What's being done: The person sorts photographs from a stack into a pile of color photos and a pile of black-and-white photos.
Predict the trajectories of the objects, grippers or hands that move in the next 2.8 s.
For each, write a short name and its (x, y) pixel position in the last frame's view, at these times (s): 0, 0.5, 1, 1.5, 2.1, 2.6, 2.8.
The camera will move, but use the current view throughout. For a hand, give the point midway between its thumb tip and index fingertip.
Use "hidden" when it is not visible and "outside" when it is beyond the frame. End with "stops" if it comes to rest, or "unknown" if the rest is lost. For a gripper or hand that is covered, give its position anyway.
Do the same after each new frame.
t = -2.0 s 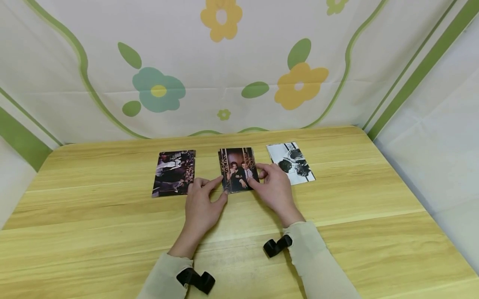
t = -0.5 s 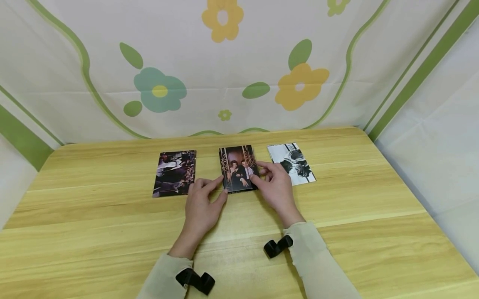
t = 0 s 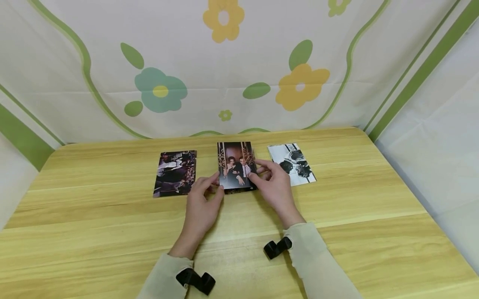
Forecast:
color photo of two seated people: (237, 165) (237, 167) (236, 167) (236, 168) (236, 166) (236, 156) (235, 156)

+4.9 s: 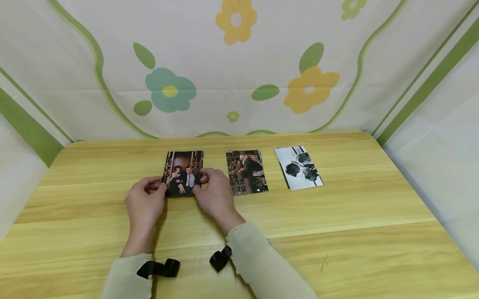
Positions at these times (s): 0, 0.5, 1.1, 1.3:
left hand: (160, 183) (159, 184) (158, 178) (175, 173)
right hand: (196, 179) (195, 180) (199, 177) (218, 168)

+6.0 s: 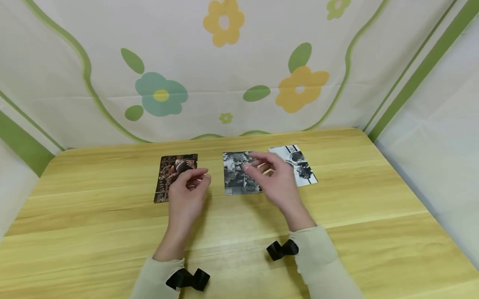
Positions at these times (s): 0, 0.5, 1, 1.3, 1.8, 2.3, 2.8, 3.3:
black-and-white photo of a crowd: (242, 173) (242, 173) (242, 172) (235, 176) (236, 176) (254, 157) (282, 158) (291, 166)
left hand: (206, 174) (225, 185) (229, 185) (229, 184) (223, 182) (234, 162) (266, 162) (278, 169)
right hand: (245, 162) (259, 167) (252, 174) (248, 175) (246, 177) (265, 155) (294, 153) (306, 160)

